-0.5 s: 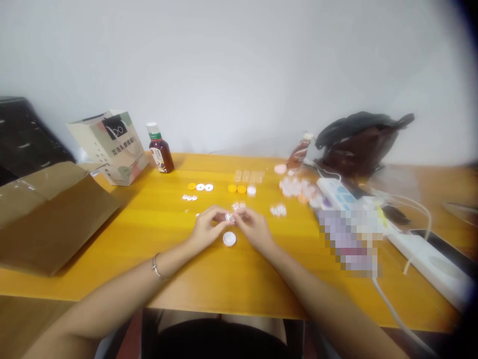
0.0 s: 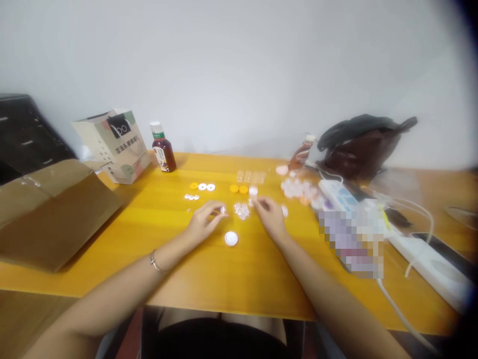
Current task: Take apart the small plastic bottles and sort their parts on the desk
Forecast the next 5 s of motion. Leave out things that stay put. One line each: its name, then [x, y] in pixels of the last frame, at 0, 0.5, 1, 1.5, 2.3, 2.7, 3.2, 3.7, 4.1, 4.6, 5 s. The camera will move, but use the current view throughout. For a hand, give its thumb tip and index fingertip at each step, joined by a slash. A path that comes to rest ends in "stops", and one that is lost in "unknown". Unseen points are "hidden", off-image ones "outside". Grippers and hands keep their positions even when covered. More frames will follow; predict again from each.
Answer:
small white plastic nozzle: [223, 210] [227, 212] [231, 219] [232, 219] [231, 223] [231, 220] [230, 218] [219, 207] [224, 211] [228, 214] [230, 217]
small translucent plastic insert: hidden hidden hidden hidden hidden [234, 221] [235, 219] [251, 202] [242, 207] hidden hidden
left hand: [225, 216]/[226, 209] [226, 216]/[234, 206] [230, 223]/[233, 210] [228, 219]/[228, 225] [229, 219]/[230, 226] [229, 217]/[229, 225] [229, 215]/[229, 224] [219, 207]/[220, 213] [224, 210]/[224, 217] [227, 213]/[226, 223] [231, 217]/[230, 227]
right hand: [254, 200]/[253, 204] [245, 205]/[244, 204] [233, 223]/[230, 218] [231, 225]/[232, 220] [233, 220]/[236, 223] [234, 217]/[234, 223] [232, 218]/[234, 217] [251, 201]/[251, 205] [242, 207]/[242, 207] [234, 216]/[231, 210] [234, 217]/[236, 219]

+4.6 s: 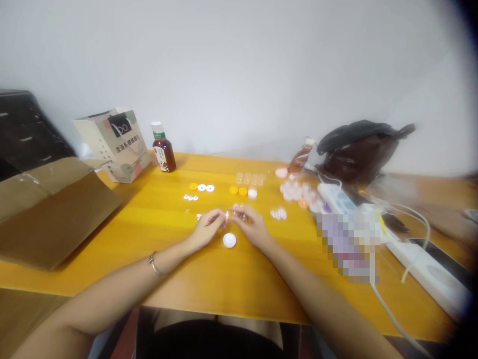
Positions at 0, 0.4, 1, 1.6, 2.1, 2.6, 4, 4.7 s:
white round plastic cap: [229, 240] [229, 240] [229, 240] [229, 239] [229, 238] [257, 201] [262, 195] [260, 194]
small white plastic nozzle: [227, 215] [229, 219] [282, 209] hidden hidden hidden hidden hidden
left hand: [226, 215]/[225, 224] [229, 219]/[228, 228] [229, 237]/[230, 228] [228, 249]/[229, 236] [226, 247]/[227, 235] [226, 246]/[228, 235] [228, 244]/[232, 234] [227, 244]/[232, 234]
right hand: [233, 217]/[229, 212] [233, 218]/[235, 220] [283, 210]/[286, 215] [246, 223]/[253, 220] [229, 248]/[233, 237] [256, 205]/[256, 200] [253, 213]/[253, 209] [262, 203]/[260, 199]

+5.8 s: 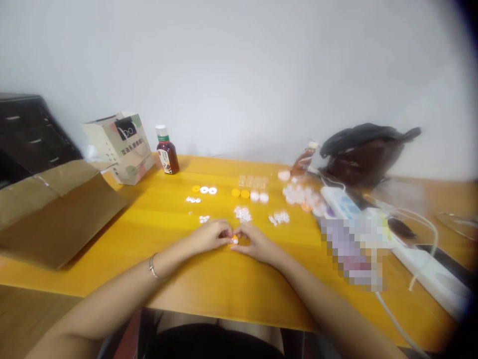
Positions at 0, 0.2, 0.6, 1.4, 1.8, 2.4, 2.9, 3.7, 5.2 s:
left hand: [233, 240]/[230, 240] [230, 241]/[229, 242] [229, 240]/[229, 239] [206, 215]/[205, 217] [225, 232]/[228, 230] [237, 242]/[237, 240] [233, 234]/[232, 233] [204, 210]/[204, 212] [232, 238]/[231, 238]

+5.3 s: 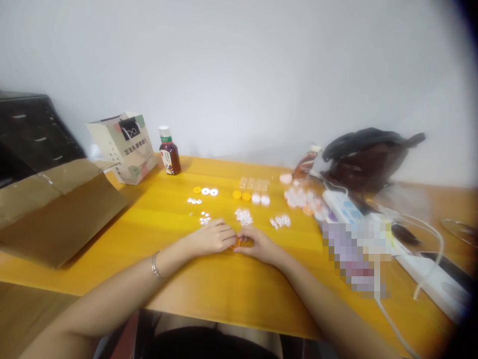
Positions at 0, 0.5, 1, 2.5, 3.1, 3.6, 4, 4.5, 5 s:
orange plastic disc with a hole: hidden hidden hidden [234, 241] [234, 241] [234, 242] [235, 243] [236, 239] [185, 184]
left hand: [233, 241]/[232, 240] [233, 243]/[233, 242] [233, 242]/[234, 242] [188, 212]/[187, 215] [190, 206]/[186, 211] [232, 253]/[233, 237] [234, 253]/[235, 240] [234, 245]/[236, 234] [189, 186]/[184, 183]

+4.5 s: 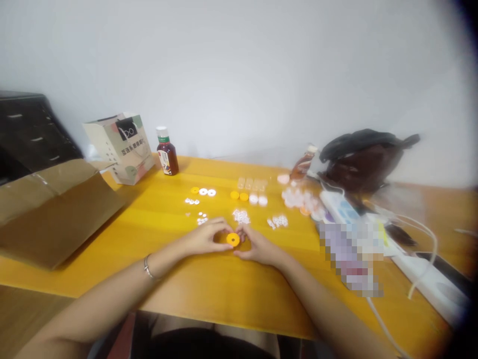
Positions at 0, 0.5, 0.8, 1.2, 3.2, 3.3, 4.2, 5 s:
orange plastic disc with a hole: [233, 239] [182, 185] [185, 188] stops
small white plastic ring: hidden [231, 244] [231, 244] [231, 244] [204, 201] [183, 198] stops
small orange plastic bottle with white insert: [305, 211] [305, 211] [305, 211] [305, 211] hidden [304, 211] [285, 204] [229, 244]
clear plastic bottle cover: hidden hidden hidden hidden hidden hidden [293, 201] [237, 241]
left hand: [230, 245]/[233, 235] [186, 187]/[182, 184] [186, 191]/[183, 187] [186, 191]/[183, 184] [202, 204]/[203, 203] [184, 194]/[183, 195] [182, 190]/[184, 188] [233, 255]/[225, 244]

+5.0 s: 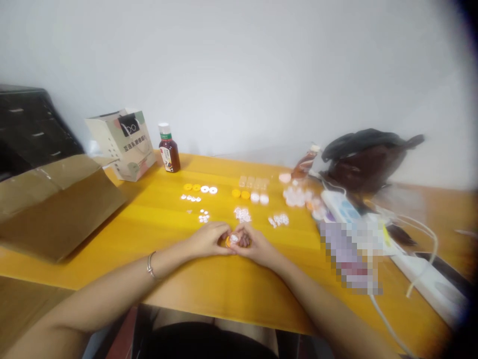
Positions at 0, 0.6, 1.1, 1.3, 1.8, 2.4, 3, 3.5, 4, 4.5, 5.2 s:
clear plastic bottle cover: [238, 238] [238, 241] [237, 243] [237, 240] [237, 240] [237, 240] [236, 238] [237, 240] [252, 218] [242, 226] [233, 181]
left hand: [234, 252]/[226, 241] [233, 251]/[228, 242] [229, 255]/[228, 244] [230, 255]/[227, 243] [231, 254]/[226, 244] [232, 253]/[227, 243] [232, 255]/[227, 243] [231, 253]/[228, 243] [235, 262]/[233, 242] [239, 236]/[245, 220] [234, 184]/[234, 180]
right hand: [231, 246]/[236, 237] [228, 243]/[243, 247] [232, 248]/[236, 246] [234, 248]/[235, 237] [234, 248]/[236, 236] [232, 246]/[235, 230] [232, 250]/[234, 232] [233, 247]/[234, 237] [246, 223]/[247, 213] [239, 233]/[241, 224] [234, 259]/[238, 235]

